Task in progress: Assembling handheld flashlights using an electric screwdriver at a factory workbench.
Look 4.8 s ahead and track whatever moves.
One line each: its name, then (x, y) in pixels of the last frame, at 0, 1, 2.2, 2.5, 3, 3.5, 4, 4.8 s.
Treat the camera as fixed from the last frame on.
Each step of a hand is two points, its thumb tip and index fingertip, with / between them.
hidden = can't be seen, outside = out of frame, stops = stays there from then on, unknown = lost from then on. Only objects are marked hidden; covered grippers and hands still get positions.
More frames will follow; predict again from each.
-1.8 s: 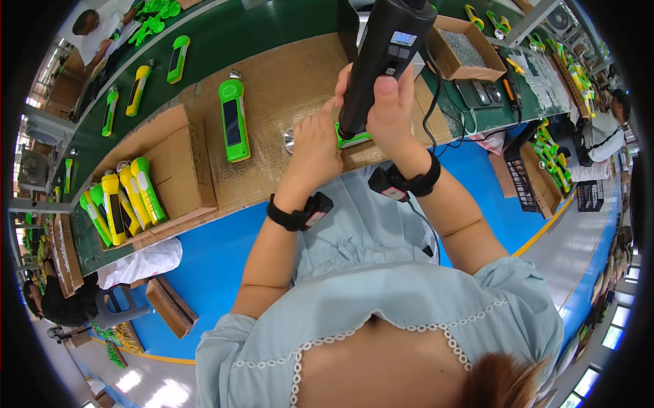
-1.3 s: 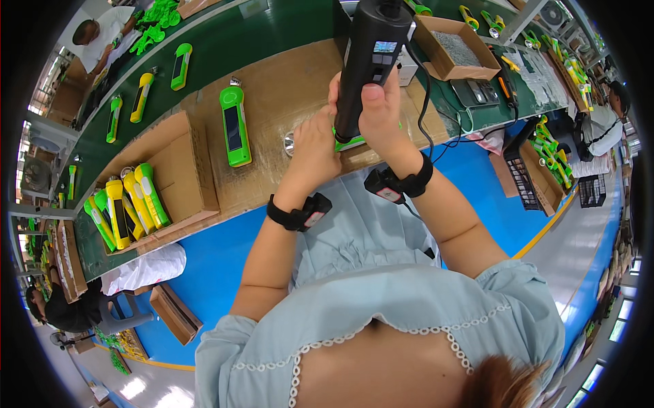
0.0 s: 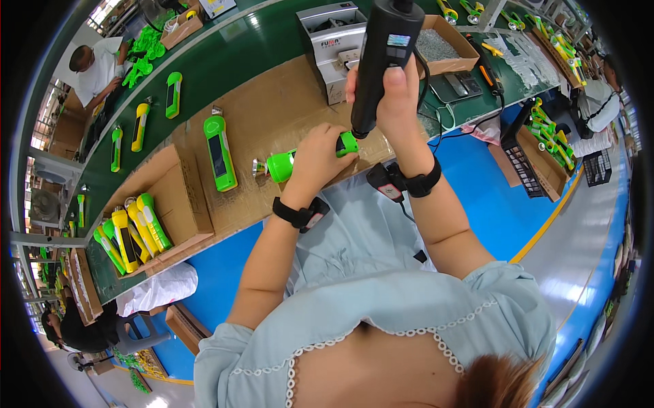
black electric screwdriver: (384, 61) (380, 85) (384, 94) (379, 91) (377, 87) (366, 78) (365, 80) (368, 83)
right hand: (381, 65)/(374, 39) (384, 102)/(367, 67) (401, 118)/(362, 76) (398, 112)/(361, 75) (385, 97)/(361, 72) (360, 91)/(352, 56) (370, 95)/(347, 63) (371, 95)/(349, 66)

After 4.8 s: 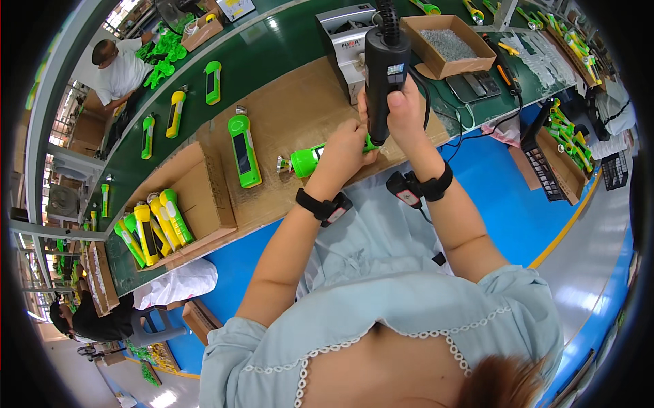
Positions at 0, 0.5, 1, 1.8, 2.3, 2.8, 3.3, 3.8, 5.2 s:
black electric screwdriver: (384, 82) (392, 75) (420, 37) (428, 6) (401, 21) (406, 62) (388, 76) (389, 72) (387, 54)
green solar flashlight: (330, 154) (337, 150) (316, 116) (308, 24) stops
green solar flashlight with yellow back: (243, 151) (243, 151) (243, 151) (246, 158) (301, 149) (327, 154) stops
left hand: (371, 150)/(370, 133) (327, 177)/(324, 144) (304, 177)/(292, 143) (272, 165)/(256, 158) (333, 164)/(321, 141) (360, 154)/(348, 140) (361, 153)/(350, 140) (368, 149)/(351, 139) (371, 152)/(357, 130)
right hand: (388, 93)/(366, 65) (358, 98)/(364, 61) (386, 63)/(386, 25) (408, 7)/outside (380, 13)/(375, 7) (379, 68)/(373, 44) (363, 85)/(364, 65) (363, 80)/(362, 60) (366, 50)/(365, 39)

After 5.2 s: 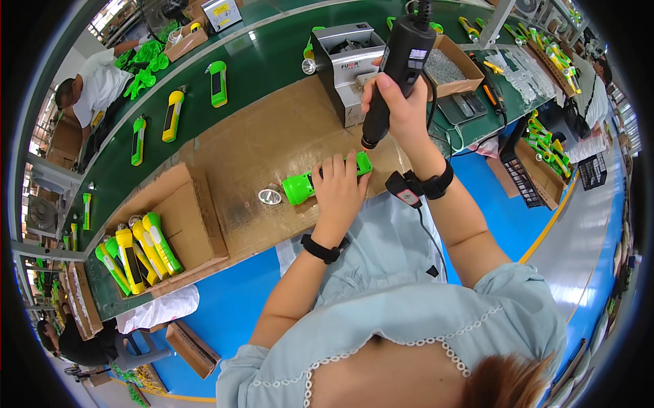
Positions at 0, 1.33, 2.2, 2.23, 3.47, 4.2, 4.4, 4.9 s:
black electric screwdriver: (396, 80) (402, 30) (395, 33) (394, 30) (355, 104) (361, 100) (365, 99) (368, 102)
green solar flashlight with yellow back: (327, 177) (322, 176) (342, 166) (343, 166) (334, 168) stops
left hand: (366, 174)/(352, 152) (318, 195)/(303, 171) (335, 182)/(324, 159) (335, 183)/(324, 159) (333, 183)/(322, 159) (333, 173)/(321, 156) (334, 169)/(321, 157) (335, 177)/(320, 156)
right hand: (378, 75)/(373, 62) (383, 19)/(388, 20) (385, 10)/(394, 14) (379, 10)/(389, 14) (330, 98)/(332, 89) (330, 104)/(331, 85) (341, 100)/(340, 77) (349, 106)/(343, 79)

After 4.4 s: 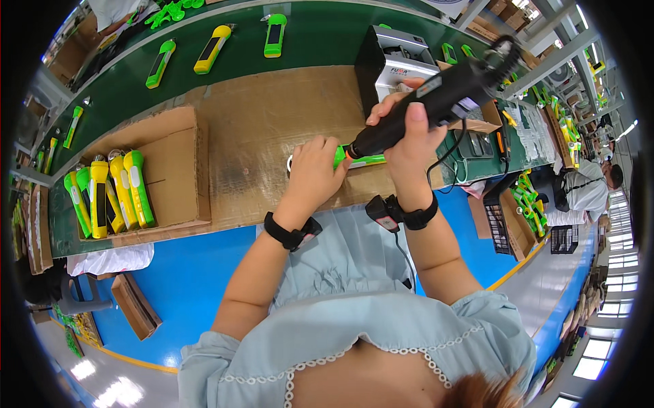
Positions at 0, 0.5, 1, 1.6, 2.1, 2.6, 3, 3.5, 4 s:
black electric screwdriver: (424, 110) (428, 114) (385, 105) (503, 81) (472, 62) (447, 69) (452, 112) (428, 107) (383, 101)
green solar flashlight with yellow back: (342, 157) (345, 156) (351, 160) (366, 170) (367, 172) (365, 177) (360, 180) (354, 180) (352, 171)
left hand: (347, 162)/(339, 146) (346, 171)/(339, 146) (337, 174)/(335, 152) (329, 184)/(330, 157) (330, 189)/(332, 159) (331, 189)/(334, 160) (337, 189)/(338, 160) (338, 190)/(340, 161) (337, 183)/(335, 156)
right hand: (406, 102)/(406, 80) (415, 111)/(407, 83) (341, 120)/(361, 101) (498, 66)/(497, 46) (452, 45)/(459, 48) (435, 50)/(441, 49) (421, 104)/(424, 81) (394, 105)/(399, 81) (337, 113)/(354, 96)

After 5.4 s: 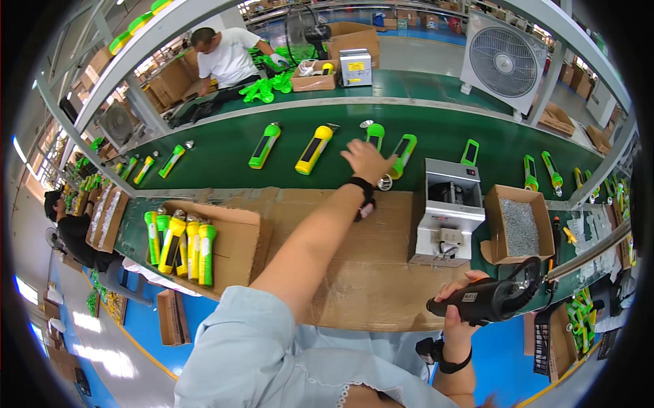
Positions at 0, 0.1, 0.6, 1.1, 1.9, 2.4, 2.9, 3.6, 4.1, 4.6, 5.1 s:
black electric screwdriver: (480, 300) (485, 299) (479, 306) (477, 300) (511, 217) (494, 213) (480, 292) (520, 247) (502, 237) (529, 266) (501, 220)
green solar flashlight with yellow back: (402, 155) (395, 167) stops
green solar flashlight: (374, 138) (374, 138) (329, 148) (310, 236) (366, 311) (369, 305) (367, 301) stops
yellow solar flashlight: (314, 149) (314, 149) (304, 148) (280, 241) (279, 251) stops
left hand: (395, 159)/(368, 148) (380, 160)/(355, 154) (333, 165)/(310, 158) (313, 254)/(293, 245) (397, 312)/(395, 291) (400, 305)/(396, 283) stops
right hand: (440, 305)/(470, 275) (449, 302)/(478, 273) (447, 308)/(473, 278) (454, 302)/(477, 271) (500, 209)/(509, 191) (480, 203)/(490, 188) (454, 287)/(470, 260) (508, 233)/(526, 218) (486, 223)/(497, 208) (520, 266)/(534, 220) (491, 206)/(495, 189)

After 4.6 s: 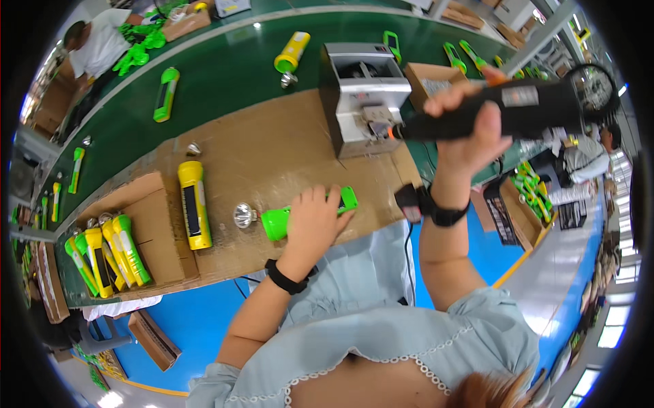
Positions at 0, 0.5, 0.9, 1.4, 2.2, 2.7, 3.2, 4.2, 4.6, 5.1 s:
black electric screwdriver: (490, 112) (435, 79) (453, 182) (423, 179) (473, 98) (428, 81) (407, 125) (410, 128) (413, 139) (413, 137)
right hand: (484, 109)/(477, 69) (420, 64)/(417, 49) (437, 181)/(441, 133) (390, 183)/(413, 147) (444, 84)/(466, 74) (403, 69)/(417, 66) (380, 122)/(387, 99) (381, 128)/(385, 104) (386, 140)/(386, 114) (381, 138)/(384, 113)

